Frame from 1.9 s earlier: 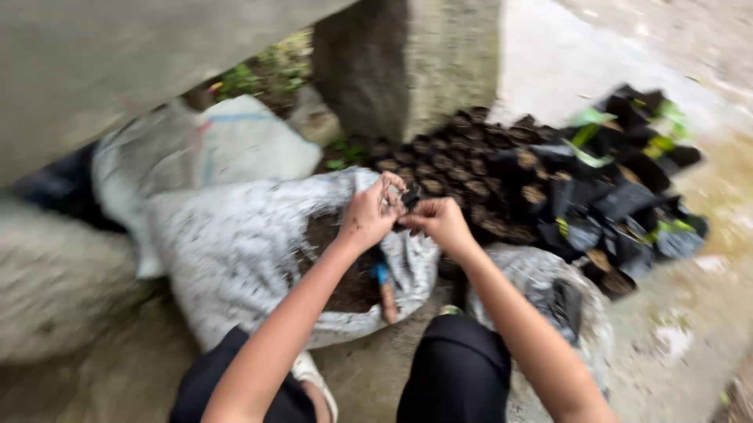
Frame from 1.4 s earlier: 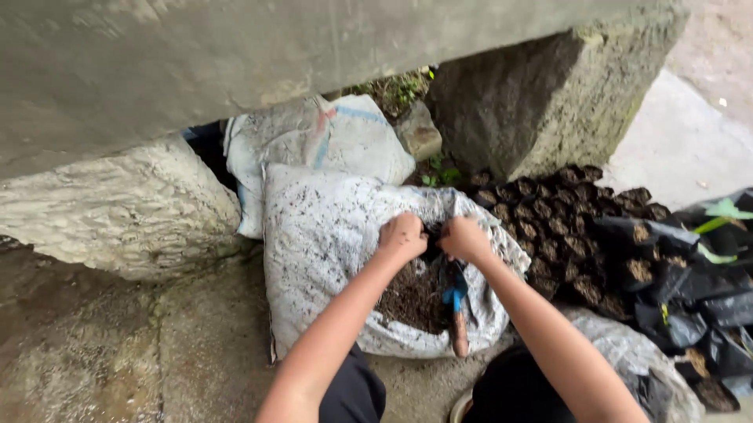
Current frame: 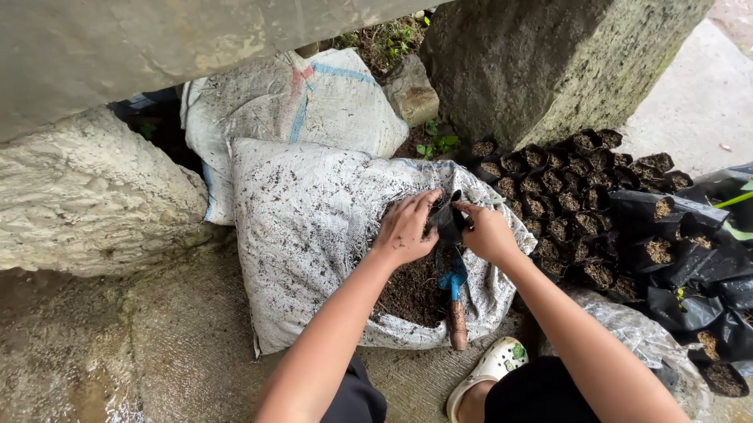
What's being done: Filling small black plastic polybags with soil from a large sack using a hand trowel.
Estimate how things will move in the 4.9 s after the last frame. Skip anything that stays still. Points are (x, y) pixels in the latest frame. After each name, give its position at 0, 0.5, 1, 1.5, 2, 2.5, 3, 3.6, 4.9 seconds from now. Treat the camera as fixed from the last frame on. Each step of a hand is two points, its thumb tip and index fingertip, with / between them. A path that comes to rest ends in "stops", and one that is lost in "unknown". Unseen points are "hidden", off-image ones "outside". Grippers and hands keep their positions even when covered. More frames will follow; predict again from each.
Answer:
small black plastic polybag: (446, 221) (450, 220) (457, 227) (457, 247) (454, 242) (461, 256) (461, 246) (456, 242) (342, 266)
blue trowel with wooden handle: (455, 298) (455, 298) (455, 298) (455, 298) (455, 298) (455, 298) (455, 298) (455, 298) (437, 277)
left hand: (435, 227)/(438, 190) (436, 247)/(439, 197) (437, 245)/(447, 204) (440, 268)/(454, 230) (438, 250)/(452, 224) (445, 274)/(464, 237) (440, 258)/(456, 232) (440, 248)/(456, 221) (346, 270)/(330, 255)
right hand: (465, 233)/(455, 213) (478, 233)/(464, 210) (472, 241)/(472, 230) (469, 264)/(489, 268) (481, 248)/(481, 261) (487, 274)/(494, 278) (497, 258)/(495, 255) (484, 268)/(471, 235) (451, 305)/(462, 293)

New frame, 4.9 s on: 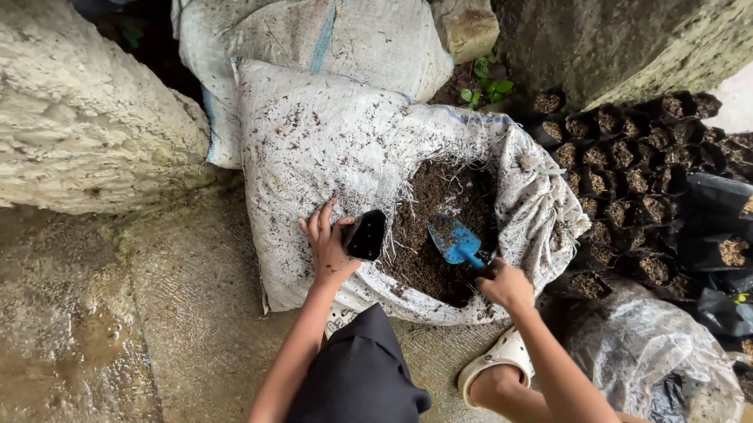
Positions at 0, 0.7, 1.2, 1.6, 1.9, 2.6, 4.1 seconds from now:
small black plastic polybag: (365, 235) (388, 234) (378, 227) (372, 228) (377, 228) (366, 230) (370, 235)
blue trowel with wooden handle: (466, 253) (445, 231) (460, 227) (490, 222) (497, 235) (403, 213) (447, 220)
left hand: (369, 239)/(352, 223) (373, 247)/(366, 224) (371, 237)/(355, 220) (360, 239)/(349, 220) (369, 245)/(352, 219) (372, 248)/(349, 215) (378, 252)/(349, 218)
right hand: (477, 283)/(489, 271) (446, 256)/(459, 249) (459, 258)/(474, 248) (517, 259)/(528, 235) (546, 261)/(538, 238) (445, 214)/(458, 217) (525, 232)/(496, 213)

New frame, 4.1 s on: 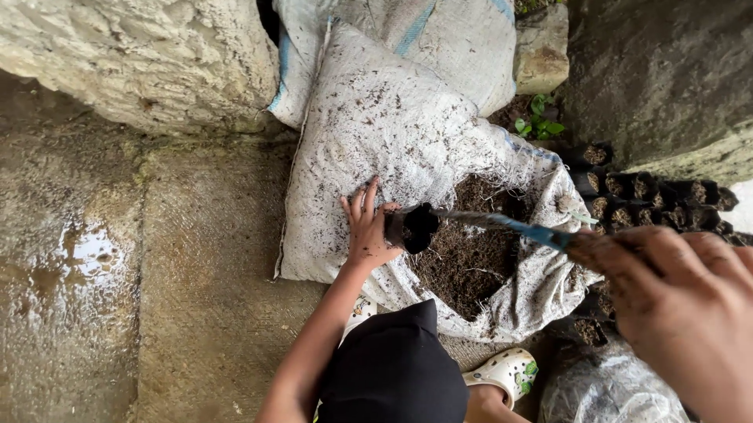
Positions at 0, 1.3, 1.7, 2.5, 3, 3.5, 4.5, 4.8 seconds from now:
blue trowel with wooden handle: (535, 233) (461, 256) (491, 281) (565, 270) (512, 252) (470, 218) (488, 235) (503, 232)
left hand: (414, 246)/(396, 206) (399, 235)/(394, 209) (401, 235)/(399, 213) (410, 240)/(397, 212) (416, 237)/(400, 216) (403, 233)/(399, 212) (414, 233)/(396, 211) (413, 234)/(397, 211)
right hand: (619, 263)/(598, 238) (462, 288)/(473, 277) (512, 319)/(516, 304) (621, 327)/(614, 293) (578, 278)/(568, 257) (533, 244)/(534, 234) (560, 263)/(519, 231) (575, 253)/(538, 231)

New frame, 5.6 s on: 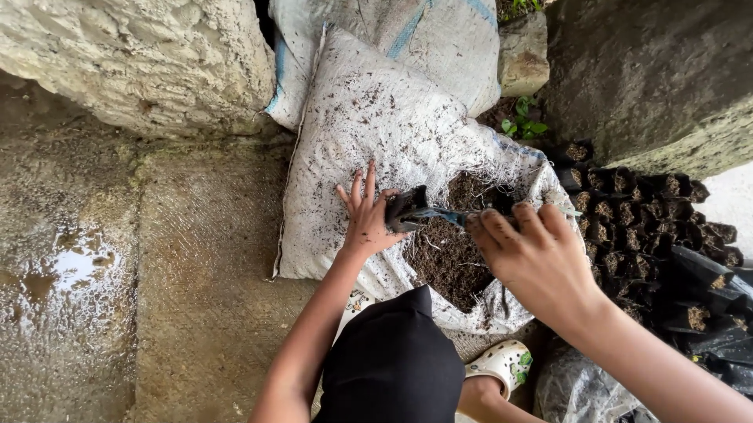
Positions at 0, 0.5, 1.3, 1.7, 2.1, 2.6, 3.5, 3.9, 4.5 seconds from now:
blue trowel with wooden handle: (449, 216) (464, 210) (458, 214) (525, 219) (501, 268) (466, 266) (498, 254) (513, 229) (490, 207)
left hand: (411, 234)/(399, 190) (409, 231)/(394, 200) (404, 237)/(398, 207) (403, 233)/(397, 206) (403, 232)/(400, 203) (395, 231)/(397, 204) (399, 231)/(395, 202) (406, 240)/(395, 198) (408, 239)/(394, 197)
right hand: (504, 241)/(474, 215) (520, 237)/(492, 209) (511, 238)/(480, 214) (585, 259)/(587, 224) (525, 296)/(530, 280) (472, 292)/(484, 286) (506, 279)/(519, 276) (548, 254)/(562, 240) (530, 221)/(561, 218)

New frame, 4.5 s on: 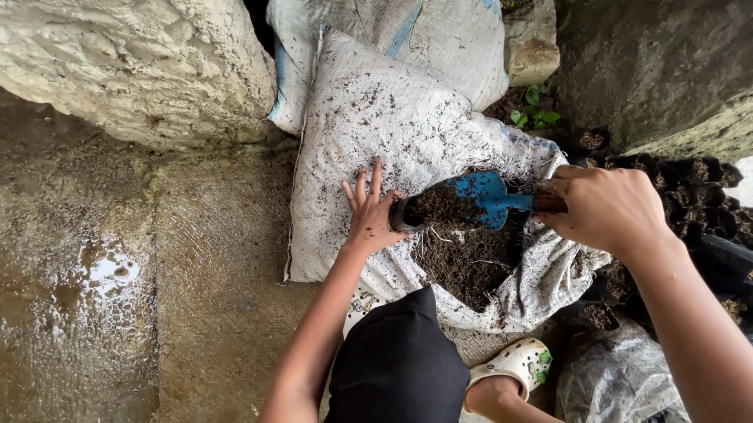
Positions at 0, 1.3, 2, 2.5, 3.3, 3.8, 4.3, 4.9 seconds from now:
blue trowel with wooden handle: (497, 202) (528, 257) (496, 284) (542, 255) (477, 202) (460, 205) (473, 207) (439, 213)
right hand: (539, 216)/(572, 211) (549, 292)/(555, 274) (506, 309)/(528, 301) (581, 287)/(585, 274) (519, 204)/(522, 188) (518, 220)/(494, 217) (526, 210)/(514, 198) (483, 228)/(468, 224)

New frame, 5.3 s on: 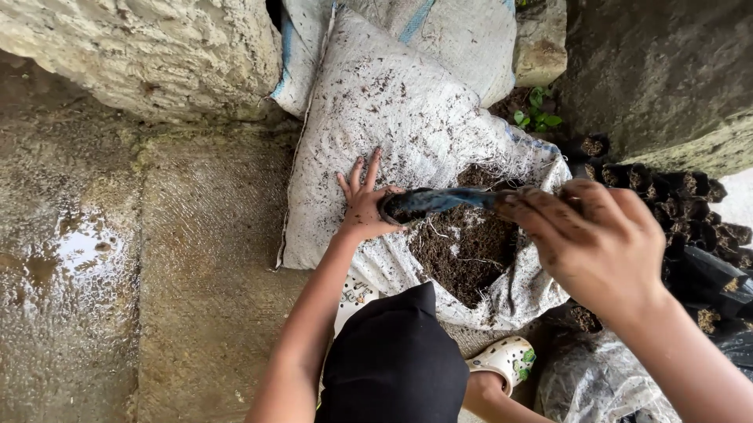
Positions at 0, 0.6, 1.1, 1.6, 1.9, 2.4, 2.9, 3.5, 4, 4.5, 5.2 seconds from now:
blue trowel with wooden handle: (468, 197) (450, 200) (461, 191) (501, 284) (465, 284) (460, 285) (477, 285) (495, 203) (477, 200) (481, 198) (475, 224)
left hand: (410, 225)/(403, 198) (408, 229)/(401, 195) (406, 227)/(399, 194) (403, 225)/(396, 193) (406, 223)/(398, 185) (404, 222)/(395, 184) (402, 224)/(398, 189) stops
right hand: (539, 205)/(510, 202) (503, 209)/(475, 198) (507, 185)/(490, 180) (540, 314)/(544, 304) (482, 315)/(497, 304) (469, 317)/(484, 308) (498, 326)/(504, 318) (543, 237)/(559, 210) (529, 215)/(536, 199) (539, 215)/(531, 204) (534, 242)/(515, 224)

